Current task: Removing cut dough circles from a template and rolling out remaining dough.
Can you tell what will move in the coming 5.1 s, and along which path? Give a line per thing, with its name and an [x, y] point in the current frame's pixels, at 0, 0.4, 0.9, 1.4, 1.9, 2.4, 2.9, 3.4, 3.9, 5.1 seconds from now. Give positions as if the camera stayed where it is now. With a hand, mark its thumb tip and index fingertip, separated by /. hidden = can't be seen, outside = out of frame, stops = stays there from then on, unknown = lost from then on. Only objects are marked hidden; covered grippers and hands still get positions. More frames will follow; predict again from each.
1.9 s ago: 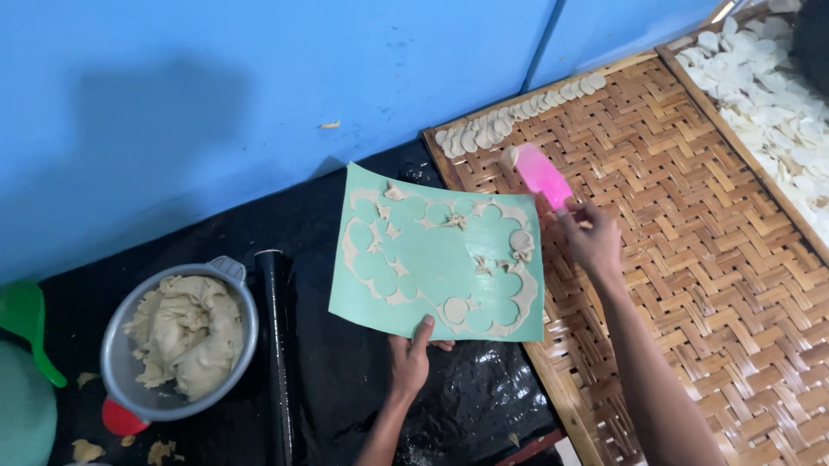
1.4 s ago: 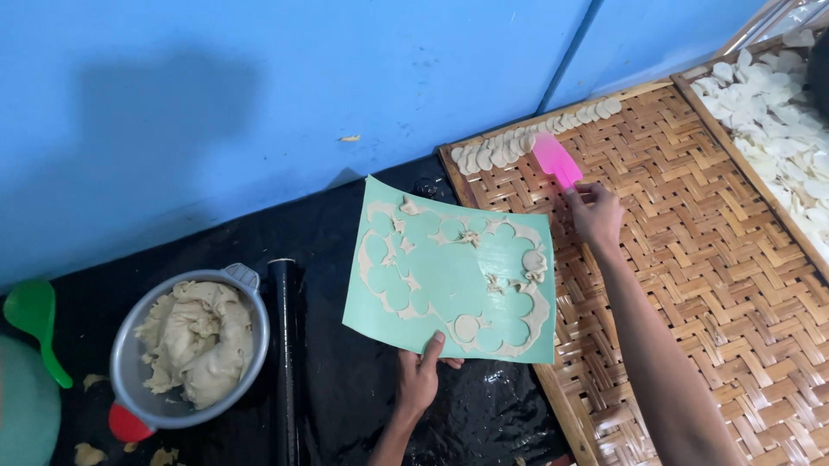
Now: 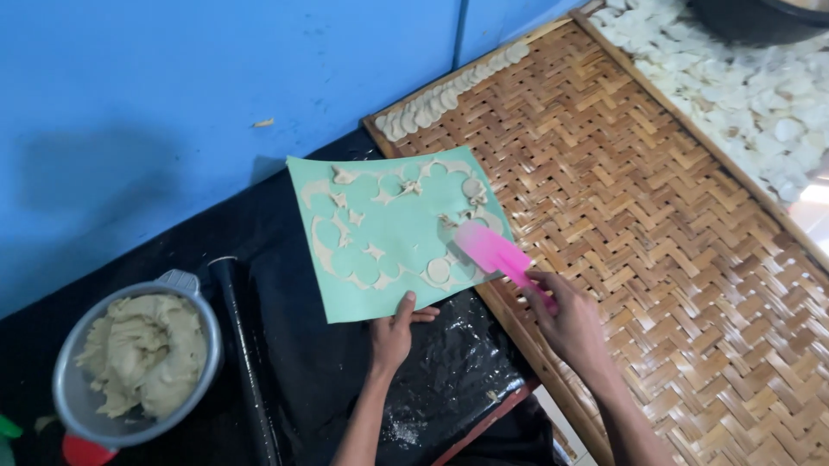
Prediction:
pink spatula: [506, 261] [500, 274] [495, 275] [488, 274] [510, 208] [502, 112] [503, 110] [507, 120] [516, 229] [516, 214]
leftover dough scraps: [414, 207] [412, 205] [412, 206] [410, 207] [408, 209] [411, 209] [410, 210] [410, 210] [412, 211] [447, 228]
cut dough circle: [438, 271] [440, 271] [439, 272] [438, 270] [466, 184] [459, 90] [465, 91] stops
cut dough circle: [473, 189] [470, 184] [471, 185] [469, 185] [470, 184] [470, 184] [470, 184] [470, 184] [472, 187] [433, 231]
right hand: [527, 291]/[529, 275] [524, 302]/[529, 288] [518, 301]/[522, 288] [517, 299]/[517, 291] [533, 237]/[527, 237] [512, 134]/[519, 133] [510, 131]/[515, 131] [520, 148]/[525, 135] [534, 259]/[540, 245] [537, 243]/[541, 230]

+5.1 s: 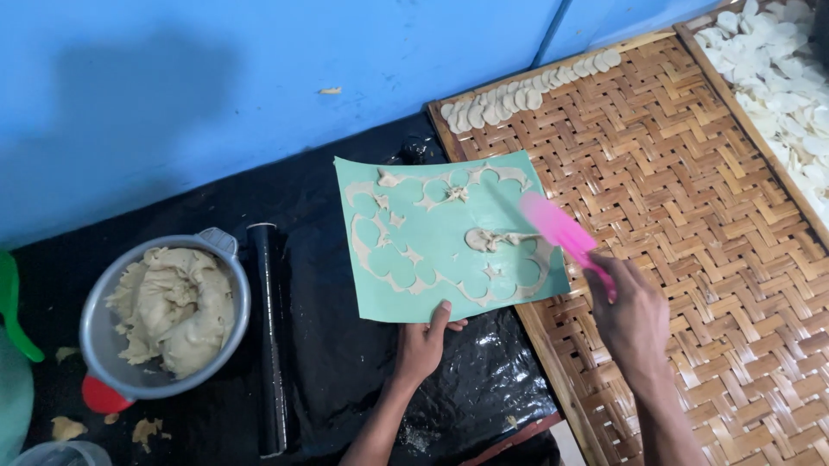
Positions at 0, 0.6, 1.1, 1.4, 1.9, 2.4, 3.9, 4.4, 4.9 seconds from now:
green plastic sheet: [451, 238] [446, 238] [449, 234] [452, 239] [450, 241] [453, 242] [394, 283] [398, 284] [387, 293]
pink spatula: [570, 238] [557, 272] [527, 311] [492, 283] [522, 265] [565, 216] [453, 285] [487, 252] [462, 260]
leftover dough scraps: [495, 239] [495, 243] [494, 249] [466, 249] [465, 248] [468, 246] [362, 306] stops
left hand: [447, 305]/[457, 308] [447, 303]/[457, 309] [451, 304]/[461, 309] [449, 307]/[461, 310] [447, 306]/[459, 310] [446, 308]/[458, 312] [351, 347]/[303, 330] [404, 400]/[390, 403] [368, 415]/[353, 409]
right hand: [588, 273]/[594, 259] [575, 311]/[581, 299] [537, 347]/[541, 336] [522, 321]/[516, 297] [557, 306]/[552, 284] [570, 245]/[578, 232] [496, 321]/[476, 291] [504, 285]/[503, 261] [495, 292]/[486, 269]

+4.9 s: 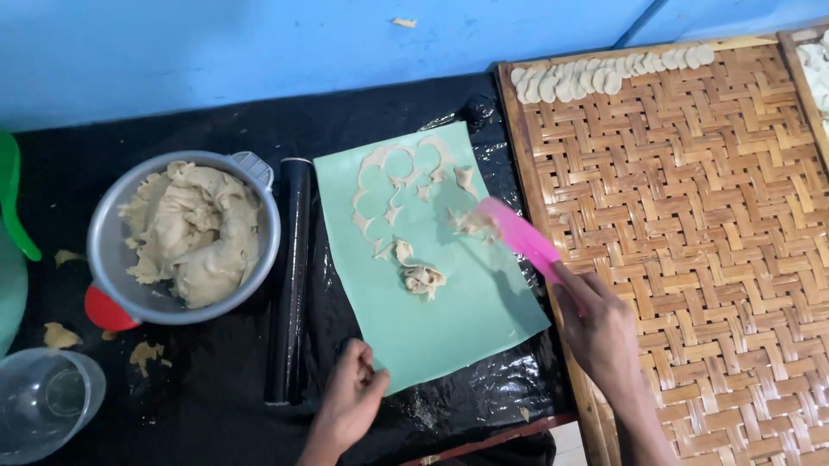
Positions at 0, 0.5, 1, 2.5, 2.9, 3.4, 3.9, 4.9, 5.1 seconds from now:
pink spatula: [531, 246] [486, 273] [519, 219] [516, 280] [505, 283] [512, 280] [514, 281] [510, 286] [508, 286]
left hand: [386, 374]/[372, 364] [359, 353]/[352, 342] [347, 358]/[341, 347] [402, 266]/[401, 252] [430, 245]/[427, 230] [416, 232]/[411, 226] [427, 228]/[427, 230] [438, 224]/[427, 226] [437, 233]/[424, 234]
right hand: [559, 289]/[556, 262] [518, 314]/[513, 285] [536, 260]/[538, 241] [533, 321]/[535, 295] [530, 329]/[528, 299] [534, 325]/[535, 296] [533, 325]/[534, 299] stops

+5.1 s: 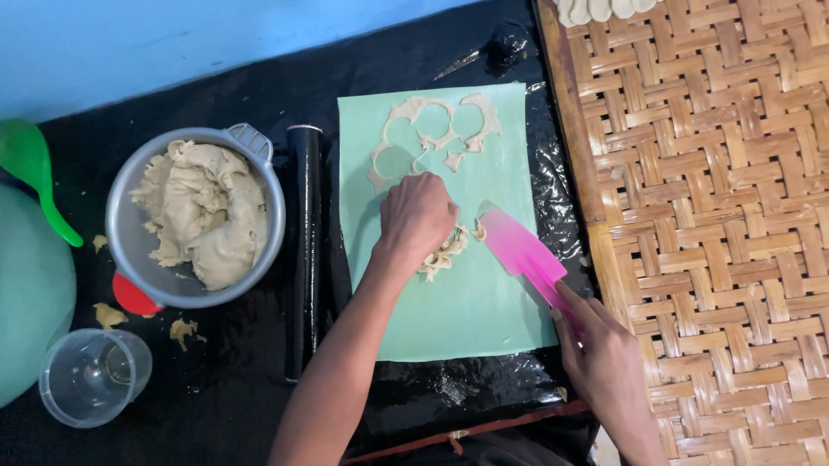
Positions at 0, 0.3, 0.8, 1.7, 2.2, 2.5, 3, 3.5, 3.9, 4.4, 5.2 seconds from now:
pink spatula: [534, 264] [536, 264] [549, 256] [529, 250] [494, 234] [484, 231] [485, 233] [531, 199] [535, 146] [530, 128] [454, 102]
leftover dough scraps: [444, 250] [444, 250] [444, 250] [444, 250] [444, 250] [444, 250] [444, 250] [444, 250] [444, 250] [444, 250] [428, 219]
left hand: [452, 208]/[439, 210] [456, 185]/[449, 183] [448, 195]/[446, 195] [441, 182]/[438, 184] [371, 143]/[373, 142] [126, 51]/[117, 52] [67, 100]/[56, 91] [346, 247]/[336, 286] [368, 304]/[344, 301] [365, 305]/[339, 292] [382, 326]/[353, 292]
right hand: [558, 315]/[559, 283] [563, 314]/[563, 282] [568, 306]/[572, 277] [552, 299]/[555, 268] [517, 277]/[519, 248] [511, 277]/[510, 246] [512, 274]/[512, 247] [555, 246]/[556, 215] [552, 181]/[553, 161] [557, 165]/[555, 138] [487, 134]/[485, 113]

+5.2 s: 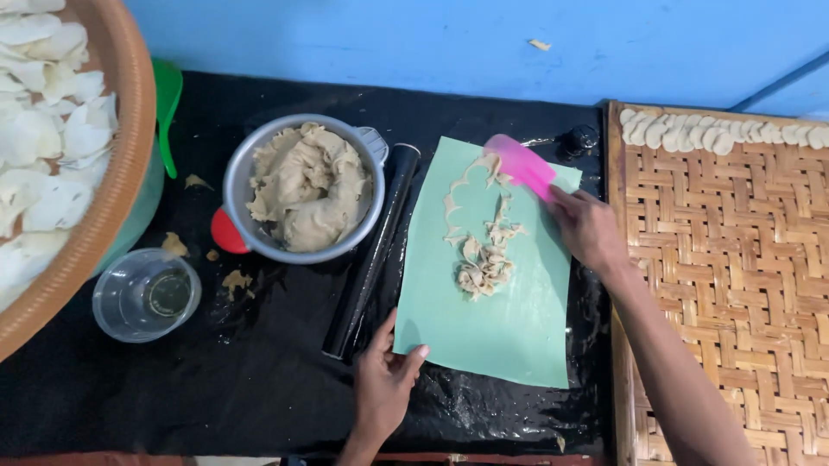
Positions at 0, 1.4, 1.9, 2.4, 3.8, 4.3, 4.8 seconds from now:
green plastic sheet: [488, 259] [497, 259] [499, 252] [507, 253] [487, 256] stops
pink spatula: [532, 175] [518, 250] [516, 300] [514, 327] [624, 265] stops
black rolling pin: [372, 250] [372, 250] [372, 250] [372, 250] [462, 270] [473, 307] [478, 303]
leftover dough scraps: [484, 264] [489, 268] [487, 293] [499, 289] [486, 294] stops
left hand: [424, 350]/[400, 311] [424, 338]/[405, 306] [427, 337]/[409, 307] [433, 340]/[413, 309] [426, 325]/[412, 279] [440, 322]/[465, 288] [459, 326]/[463, 269]
right hand: [553, 208]/[554, 191] [556, 282]/[548, 261] [579, 353]/[554, 313] [576, 370]/[543, 338] [568, 319]/[588, 289] [577, 301]/[583, 278] [523, 302]/[546, 260]

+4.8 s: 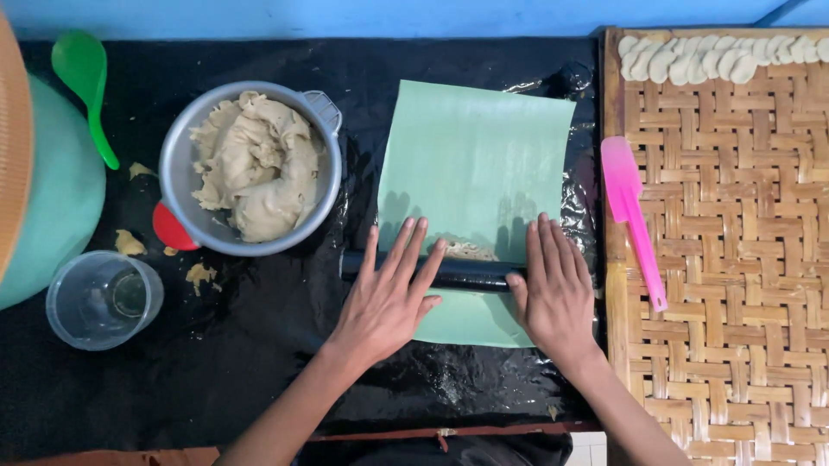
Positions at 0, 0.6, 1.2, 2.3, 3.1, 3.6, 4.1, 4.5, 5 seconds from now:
black rolling pin: [460, 274] [462, 315] [466, 257] [468, 271] [466, 259] [471, 312] [478, 280] [474, 245] [478, 226]
left hand: [440, 300]/[441, 239] [428, 334]/[435, 297] [446, 277]/[434, 223] [444, 292]/[438, 251] [448, 267]/[430, 211] [416, 340]/[429, 312] [446, 285]/[430, 235] [454, 200]/[432, 146] [453, 210]/[437, 185]
right hand: [510, 271]/[536, 223] [520, 347]/[526, 305] [507, 272]/[525, 221] [532, 253]/[540, 235] [520, 245]/[539, 199] [523, 339]/[525, 301] [510, 295]/[532, 247] [513, 206]/[529, 162] [506, 156]/[526, 107]

